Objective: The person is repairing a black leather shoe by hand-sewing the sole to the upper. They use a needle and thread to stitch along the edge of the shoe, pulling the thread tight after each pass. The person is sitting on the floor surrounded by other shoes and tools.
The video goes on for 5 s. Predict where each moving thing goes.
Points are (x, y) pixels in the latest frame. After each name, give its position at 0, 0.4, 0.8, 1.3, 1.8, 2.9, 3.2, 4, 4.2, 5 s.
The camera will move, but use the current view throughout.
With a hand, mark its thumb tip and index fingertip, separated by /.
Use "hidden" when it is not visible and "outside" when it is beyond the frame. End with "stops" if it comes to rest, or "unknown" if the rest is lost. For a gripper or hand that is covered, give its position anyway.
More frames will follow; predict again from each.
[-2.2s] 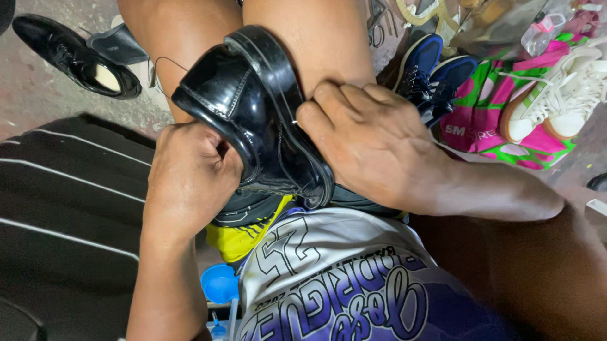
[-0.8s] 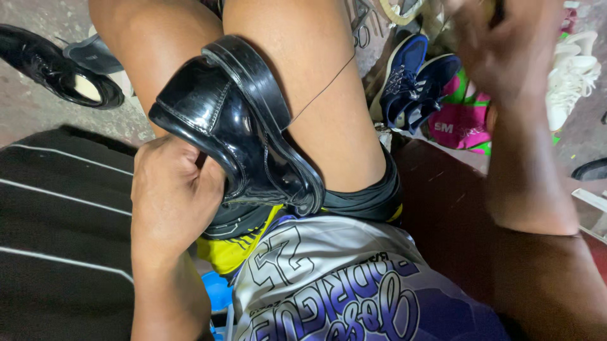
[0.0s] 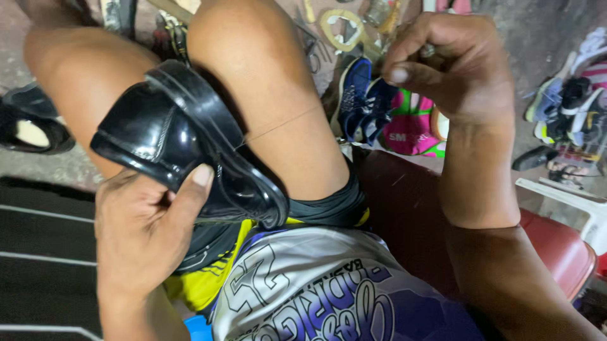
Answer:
black leather shoe: (190, 142) (209, 138) (218, 130) (202, 135) (207, 167) (213, 158) (214, 157) (213, 157) stops
sewing awl with yellowish handle: (428, 51) (503, 35) (508, 46) (433, 82) (331, 132) (265, 148) (262, 148) (255, 153) (255, 154) (274, 144)
black sewing thread: (289, 119) (302, 120) (299, 122) (282, 126) (274, 143) hidden hidden hidden hidden hidden
left hand: (209, 171)/(192, 193) (226, 168)/(215, 171) (230, 159)/(214, 154) (234, 164)/(212, 159) (216, 176)/(215, 157) (223, 169)/(216, 151) (225, 172)/(217, 163) (227, 174)/(214, 178) (228, 175)/(213, 174) (224, 172)/(203, 160)
right hand: (383, 74)/(397, 77) (472, 46)/(476, 55) (476, 44)/(482, 47) (420, 43)/(415, 43) (302, 122)/(287, 115) (294, 151)/(263, 138) (297, 162)/(264, 141) (279, 150)/(263, 143) (274, 155)/(274, 152) (242, 156)/(255, 149)

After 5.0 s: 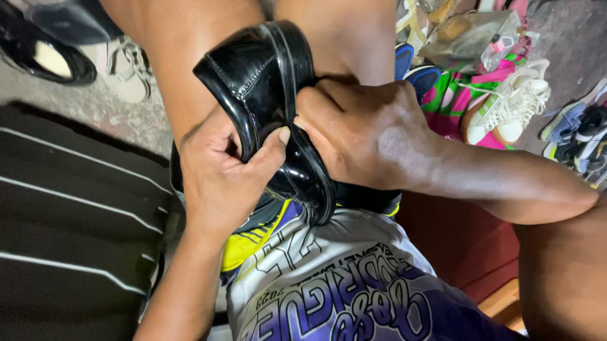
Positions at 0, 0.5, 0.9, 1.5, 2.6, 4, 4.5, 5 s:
black leather shoe: (268, 116) (289, 128) (281, 123) (277, 119) (290, 122) (299, 105) (310, 105) (320, 104)
sewing awl with yellowish handle: (339, 119) (353, 115) (329, 114) (327, 115) (410, 96) (420, 127) hidden hidden
black sewing thread: hidden hidden hidden hidden (353, 114) (339, 137) (381, 78) (381, 83)
left hand: (280, 136)/(262, 119) (246, 143)/(238, 152) (235, 116)/(247, 124) (244, 131)/(253, 132) (246, 124)/(241, 113) (338, 150)/(326, 57) (351, 151)/(319, 51) (356, 143)/(335, 27)
right hand: (305, 125)/(321, 119) (332, 123)/(343, 117) (328, 124)/(337, 114) (321, 124)/(333, 115) (366, 109)/(415, 89) (370, 148)/(382, 137) unknown

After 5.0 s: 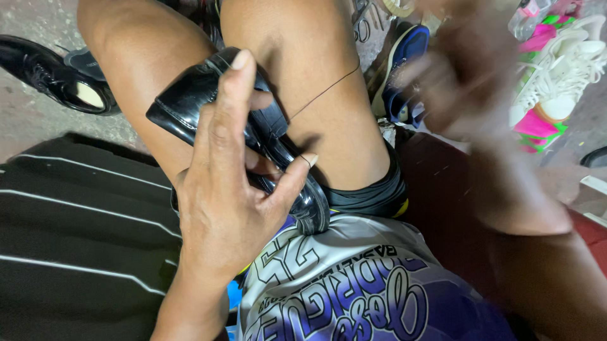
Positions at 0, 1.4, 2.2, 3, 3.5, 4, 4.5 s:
sewing awl with yellowish handle: hidden hidden (368, 112) (327, 118) (356, 85) (320, 125) (308, 127)
black sewing thread: (324, 92) (325, 90) (309, 132) (354, 78) (324, 105) (153, 151) (153, 151)
left hand: (310, 157)/(231, 61) (188, 158)/(189, 151) (141, 183)/(160, 199) (218, 161)/(202, 183) (175, 156)/(172, 154) (254, 149)/(241, 142) (254, 147)/(240, 140)
right hand: (395, 56)/(410, 10) (462, 68)/(430, 66) (335, 132)/(348, 127) (282, 126)/(311, 134) (344, 81)/(339, 98) (332, 126)/(313, 110) (320, 129)/(298, 114)

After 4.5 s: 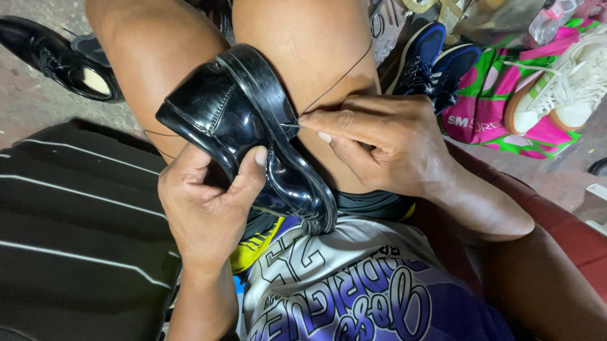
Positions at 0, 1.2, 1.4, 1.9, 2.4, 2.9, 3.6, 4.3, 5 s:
sewing awl with yellowish handle: (318, 129) (301, 136) (300, 136) (308, 129) (316, 120) (306, 121) (296, 124) (298, 125) (384, 103)
black sewing thread: (340, 80) (340, 80) (340, 80) (340, 80) (147, 147) (197, 151) (363, 59) (342, 87) (325, 109)
left hand: (262, 148)/(248, 140) (270, 157)/(247, 151) (269, 157)/(247, 151) (269, 150)/(247, 152) (215, 165)/(217, 151) (177, 150)/(200, 155) (225, 144)/(227, 148) (230, 152)/(227, 164) (280, 164)/(260, 165)
right hand: (330, 130)/(308, 115) (327, 135)/(307, 126) (316, 140)/(314, 129) (285, 142)/(297, 135) (301, 133)/(305, 123) (305, 131)/(309, 118) (294, 134)/(305, 117) (300, 145)/(317, 114) (346, 130)/(403, 103)

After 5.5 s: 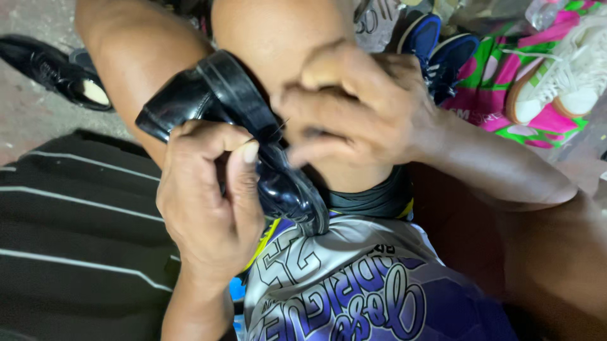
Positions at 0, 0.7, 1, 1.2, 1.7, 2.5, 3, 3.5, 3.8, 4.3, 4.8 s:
black leather shoe: (237, 137) (247, 131) (239, 132) (242, 130) (244, 126) (244, 138) (237, 140) (246, 141) (239, 139) (240, 138) (250, 140)
sewing awl with yellowish handle: (343, 109) (301, 135) (312, 130) (318, 127) (331, 121) (310, 134) (303, 127) (352, 139) (320, 126) (285, 125) (293, 124)
black sewing thread: (277, 130) (277, 166) (323, 87) (327, 88) (312, 83) (342, 73) (183, 162) (332, 72) (337, 62) (320, 48) (327, 48)
left hand: (246, 134)/(235, 139) (308, 149)/(231, 75) (308, 161)/(210, 84) (314, 154)/(221, 76) (319, 139)/(213, 56) (224, 158)/(196, 194) (177, 159)/(164, 177) (226, 149)/(199, 172) (205, 152)/(191, 193) (220, 146)/(216, 137) (220, 156)/(215, 168)
right hand: (294, 153)/(299, 101) (289, 148)/(290, 132) (362, 67)/(360, 50) (397, 56)/(392, 37) (365, 105)/(344, 78) (261, 184)/(261, 100) (258, 176)/(258, 98) (319, 181)/(300, 71) (298, 160)/(305, 115) (239, 149)/(262, 148) (248, 125)/(271, 125)

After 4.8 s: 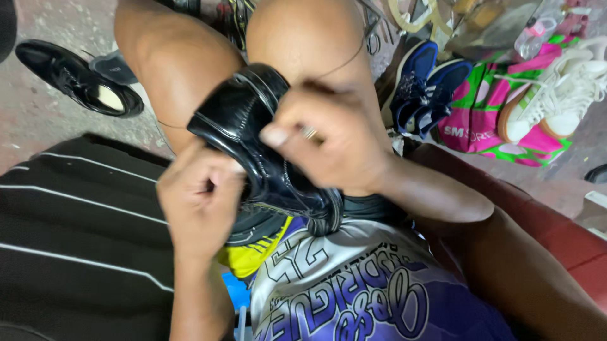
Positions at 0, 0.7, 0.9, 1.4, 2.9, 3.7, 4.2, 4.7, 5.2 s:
black leather shoe: (264, 147) (257, 148) (253, 147) (256, 143) (253, 146) (263, 153) (289, 144) (281, 137) (256, 149)
sewing awl with yellowish handle: (309, 133) (350, 131) (338, 131) (309, 129) (286, 132) (325, 116) (353, 99) (346, 92) (316, 112)
black sewing thread: (341, 64) (333, 71) (333, 71) (333, 71) (333, 71) (251, 135) (201, 175) (131, 153) hidden
left hand: (235, 161)/(229, 172) (270, 150)/(252, 139) (267, 149)/(253, 139) (269, 148)/(252, 136) (268, 157)/(250, 146) (233, 163)/(189, 147) (198, 179)/(168, 153) (152, 205)/(174, 208) (219, 138)/(220, 135)
right hand: (267, 132)/(288, 133) (331, 123)/(312, 109) (328, 128)/(305, 115) (328, 137)/(300, 117) (305, 139)/(308, 126) (307, 122)/(312, 115) (329, 100)/(345, 101) (325, 94)/(337, 93) (293, 127)/(306, 113)

